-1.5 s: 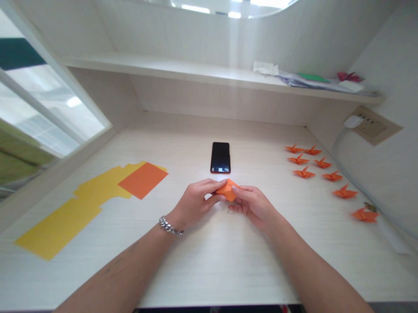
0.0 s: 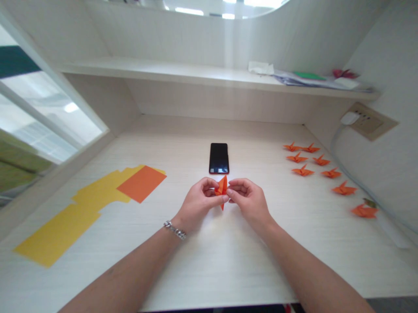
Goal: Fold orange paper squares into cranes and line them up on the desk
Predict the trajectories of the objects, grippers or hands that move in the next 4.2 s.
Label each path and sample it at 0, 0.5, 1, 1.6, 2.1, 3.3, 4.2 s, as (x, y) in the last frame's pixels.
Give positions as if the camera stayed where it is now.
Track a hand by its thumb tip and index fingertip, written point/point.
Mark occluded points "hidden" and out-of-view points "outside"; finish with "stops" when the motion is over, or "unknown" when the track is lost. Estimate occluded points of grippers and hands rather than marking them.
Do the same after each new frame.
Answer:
partly folded orange paper: (222, 190) (224, 193) (217, 194) (218, 197) (221, 197) stops
left hand: (227, 197)/(219, 189) (223, 195)/(224, 184) (223, 187)/(223, 185) (225, 190)/(225, 187) (224, 191)/(229, 188) (230, 198)/(233, 201) (225, 196)/(231, 192)
right hand: (227, 191)/(229, 185) (231, 191)/(227, 189) (223, 195)/(223, 191) stops

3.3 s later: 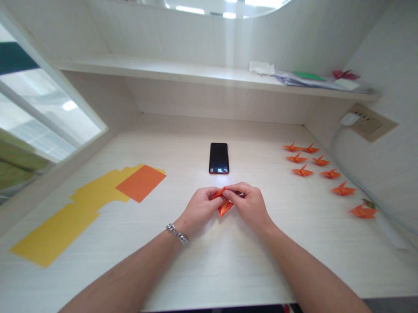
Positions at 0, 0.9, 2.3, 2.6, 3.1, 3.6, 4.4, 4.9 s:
left hand: (230, 198)/(233, 201) (225, 196)/(231, 192) (225, 199)/(228, 186) (226, 196)/(231, 188) (226, 201)/(232, 190) (226, 194)/(230, 187) (227, 195)/(231, 190) (232, 202)/(235, 205)

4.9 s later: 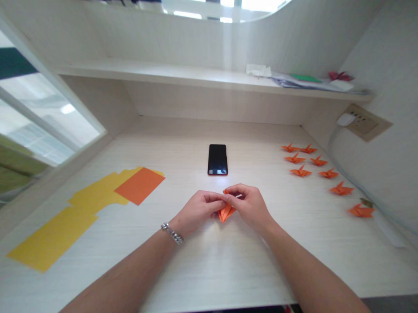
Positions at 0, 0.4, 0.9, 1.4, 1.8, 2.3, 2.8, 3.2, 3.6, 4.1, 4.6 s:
left hand: (230, 203)/(234, 207) (229, 202)/(231, 210) (228, 203)/(229, 208) (228, 200)/(229, 207) (229, 200)/(229, 209) stops
right hand: (225, 196)/(223, 194) (225, 196)/(223, 194) (226, 196)/(224, 194) (230, 187)/(225, 190) (228, 194)/(225, 194) (229, 193)/(226, 195) (229, 191)/(224, 196) (231, 193)/(228, 197) (232, 189)/(229, 193) (232, 188)/(230, 193) (231, 193)/(227, 197)

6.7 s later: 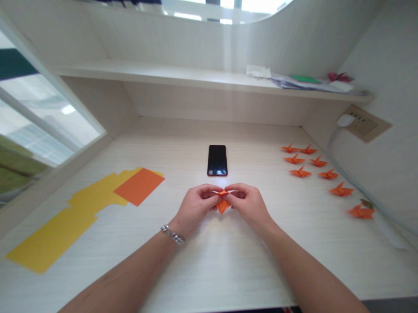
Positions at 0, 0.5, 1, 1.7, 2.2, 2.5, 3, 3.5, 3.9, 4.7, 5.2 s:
partly folded orange paper: (223, 202) (223, 198) (222, 200) (224, 200) (224, 203) (223, 194) (226, 196) (225, 200) (228, 201) (227, 194) (220, 190)
left hand: (225, 197)/(224, 192) (229, 204)/(227, 188) (222, 193)/(222, 190) (222, 197)/(223, 193) (225, 197)/(223, 189) (228, 201)/(225, 190) (228, 204)/(226, 195) (229, 205)/(225, 193) (229, 205)/(227, 193) (227, 198)/(225, 196) (222, 192)/(220, 188)
right hand: (225, 197)/(224, 191) (228, 194)/(226, 190) (227, 196)/(225, 190) (230, 197)/(228, 192) (225, 200)/(229, 196) (227, 195)/(235, 192) (225, 196)/(231, 185) (226, 193)/(228, 186) (228, 192)/(231, 187) (230, 189)/(229, 188) (226, 196)/(223, 190)

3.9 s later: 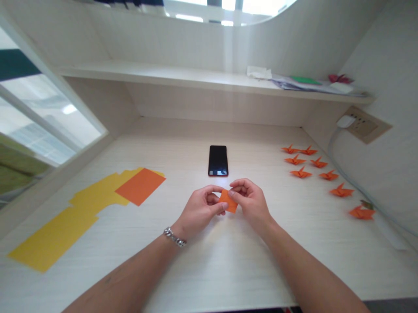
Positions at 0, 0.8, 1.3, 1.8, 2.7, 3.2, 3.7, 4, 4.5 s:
partly folded orange paper: (229, 201) (227, 194) (221, 191) (222, 190) (221, 198) (218, 200) (218, 200) (219, 198) (215, 194)
left hand: (230, 205)/(227, 194) (227, 198)/(225, 196) (223, 192)/(221, 188) (223, 194)/(222, 189) (223, 199)/(224, 191) (218, 197)/(222, 193) (219, 198)/(223, 194) (220, 192)/(222, 188) (219, 192)/(217, 194)
right hand: (229, 192)/(232, 187) (231, 189)/(230, 189) (227, 196)/(223, 190) (229, 192)/(223, 194) (229, 190)/(227, 186) (226, 197)/(225, 193) (224, 200)/(224, 197) (227, 195)/(227, 194) (219, 201)/(222, 190)

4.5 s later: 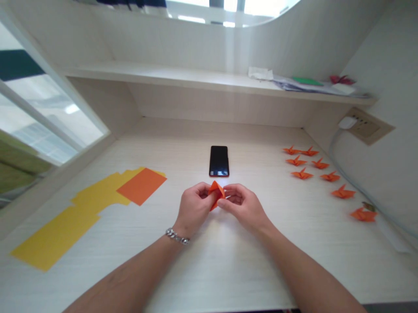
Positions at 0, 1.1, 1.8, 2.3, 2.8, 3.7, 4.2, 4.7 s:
partly folded orange paper: (216, 194) (221, 200) (221, 203) (222, 198) stops
left hand: (220, 192)/(219, 195) (227, 194)/(223, 192) (226, 199)/(225, 195) (226, 197)/(231, 193) (228, 199)/(229, 189) (229, 198)/(230, 192) (229, 200)/(229, 192) (230, 202)/(231, 194)
right hand: (221, 201)/(223, 190) (228, 193)/(226, 193) (225, 198)/(225, 197) (230, 193)/(228, 195) (231, 193)/(228, 195) (229, 195)/(226, 195) stops

